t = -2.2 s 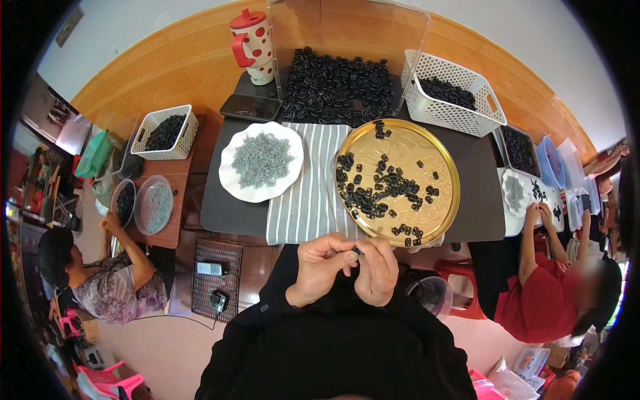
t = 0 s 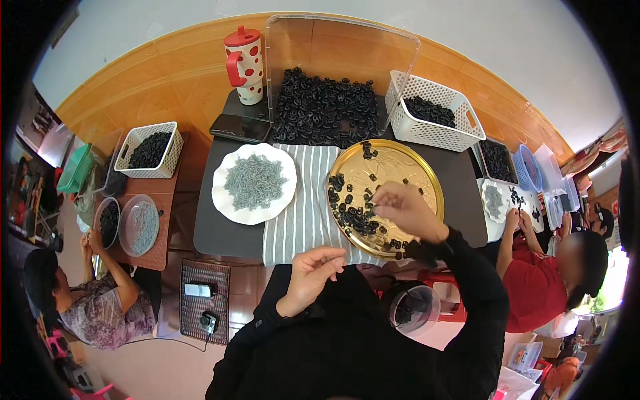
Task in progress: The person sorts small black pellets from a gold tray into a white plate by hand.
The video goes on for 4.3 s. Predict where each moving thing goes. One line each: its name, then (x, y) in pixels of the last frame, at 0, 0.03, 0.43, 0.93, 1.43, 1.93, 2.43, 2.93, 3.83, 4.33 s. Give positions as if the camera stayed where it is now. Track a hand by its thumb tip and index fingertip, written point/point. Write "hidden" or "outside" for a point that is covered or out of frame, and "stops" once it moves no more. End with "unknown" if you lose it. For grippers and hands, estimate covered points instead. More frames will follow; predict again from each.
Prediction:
black oval plastic shell: hidden hidden (356, 251) (340, 248) (337, 249) (328, 241) hidden hidden hidden hidden
left hand: (341, 261)/(345, 251) (341, 261)/(346, 251) (353, 261)/(355, 244) (338, 253)/(343, 244) (335, 253)/(340, 241) (327, 247)/(329, 237) (351, 236)/(346, 232) (345, 230)/(345, 228) (347, 246)/(348, 250) (344, 247)/(346, 251)
right hand: (378, 212)/(377, 207) (377, 218)/(375, 212) (363, 254)/(362, 247) (393, 236)/(392, 233) (379, 244)/(375, 238) (371, 246)/(370, 240) (374, 240)/(375, 234) (393, 227)/(390, 225) (359, 244)/(360, 243) (355, 247)/(358, 246)

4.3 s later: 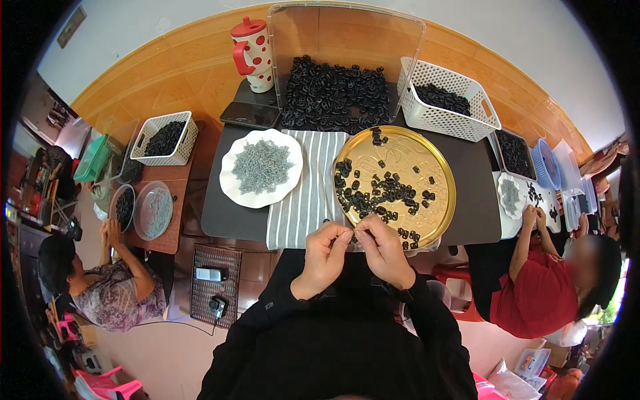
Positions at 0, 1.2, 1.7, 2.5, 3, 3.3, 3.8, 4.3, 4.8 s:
black oval plastic shell: hidden (328, 224) (330, 229) (334, 237) (331, 241) stops
left hand: (347, 233)/(349, 238) (317, 246)/(317, 233) (311, 244)/(312, 232) (327, 251)/(329, 232) stops
right hand: (358, 234)/(361, 233) (341, 235)/(336, 229) (344, 239)/(338, 232) (342, 235)/(338, 231) (339, 240)/(336, 236) (338, 241)/(335, 237) (340, 240)/(336, 237) (339, 240)/(335, 235) (336, 250)/(332, 235)

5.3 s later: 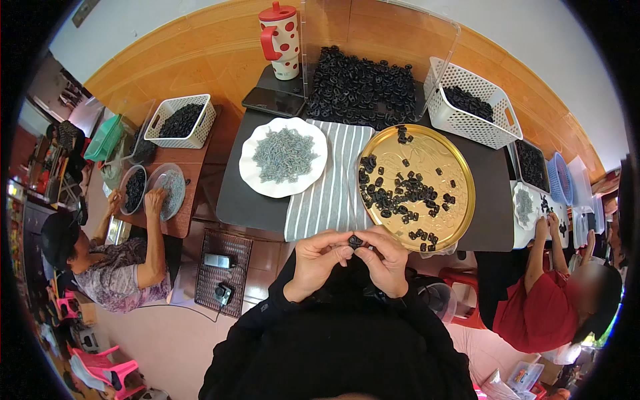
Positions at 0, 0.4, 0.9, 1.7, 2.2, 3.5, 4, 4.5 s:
left hand: (348, 251)/(351, 232) (350, 252)/(352, 237) (355, 257)/(357, 246) (351, 249)/(353, 231) (347, 245)/(351, 234) (348, 250)/(353, 239) (360, 237)/(367, 221) (345, 217)/(349, 210)
right hand: (358, 248)/(357, 233) (358, 250)/(360, 237) (360, 253)/(364, 242) (465, 156)/(462, 148) (425, 185)/(421, 177) (393, 178)/(394, 172) (368, 234)/(363, 230) (393, 170)/(391, 164)

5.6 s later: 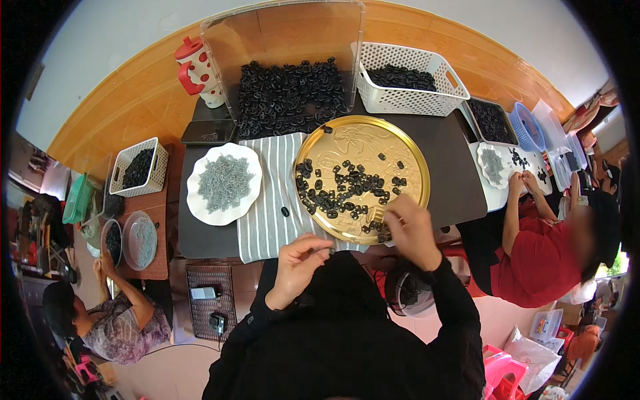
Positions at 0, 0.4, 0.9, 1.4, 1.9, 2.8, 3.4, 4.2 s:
small black plastic insert: (331, 251) (328, 246) (325, 247) (332, 246) (337, 244) hidden hidden (343, 238)
left hand: (326, 252)/(332, 244) (322, 248)/(327, 240) (320, 249)/(324, 241) (327, 248)/(331, 240) (329, 246)/(336, 238) (348, 231)/(348, 229) (345, 231)/(346, 229) (339, 240)/(343, 227)
right hand: (388, 216)/(388, 214) (359, 235)/(355, 231) (360, 229)/(353, 225) (364, 223)/(362, 222) (364, 223)/(358, 221) (361, 227)/(357, 224) (366, 224)/(365, 221) (351, 234)/(347, 230)

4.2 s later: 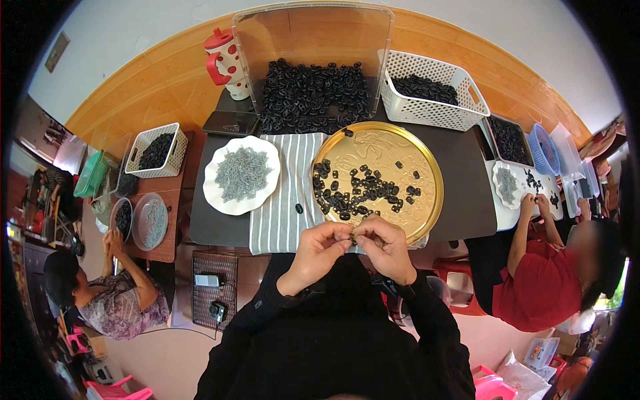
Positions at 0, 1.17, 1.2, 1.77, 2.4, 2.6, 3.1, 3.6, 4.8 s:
black oval plastic shell: (299, 208) (298, 205) (299, 206) (303, 219) (307, 234) (306, 235) (303, 238) (306, 241) hidden
small black plastic insert: (353, 240) (285, 240) (285, 239) (280, 239) (304, 244) (306, 244) hidden hidden hidden
left hand: (349, 242)/(355, 229) (281, 242)/(280, 227) (281, 242)/(279, 227) (278, 242)/(277, 228) (301, 248)/(303, 228) (302, 248)/(304, 228) (302, 247)/(302, 229) (304, 249)/(304, 231) (273, 293)/(276, 279)
right hand: (362, 238)/(358, 233) (310, 224)/(305, 212) (308, 223)/(304, 211) (320, 232)/(317, 229) (316, 231)/(312, 227) (315, 233)/(312, 229) (309, 245)/(305, 232) (313, 247)/(308, 233) (428, 132)/(425, 124)

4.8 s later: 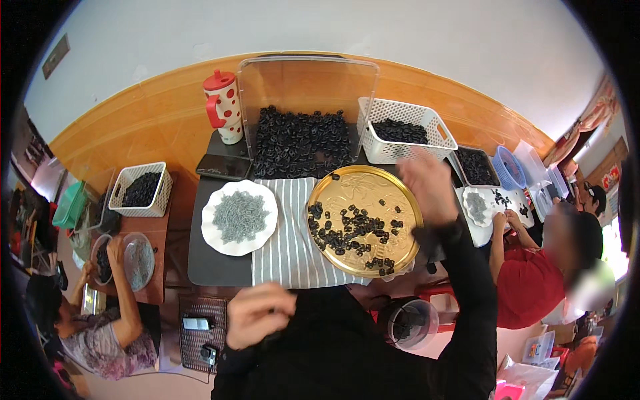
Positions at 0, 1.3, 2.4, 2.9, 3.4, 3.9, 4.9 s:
left hand: (288, 324)/(291, 310) outside (319, 318)/(326, 313) (329, 314)/(336, 310) (331, 311)/(337, 308) (333, 301)/(339, 297) (334, 282)/(335, 275)
right hand: (405, 169)/(401, 162) (346, 188)/(338, 180) (399, 245)/(395, 239) (402, 230)/(395, 218) (382, 232)/(378, 228) (377, 235)/(377, 233) (389, 255)/(388, 253)

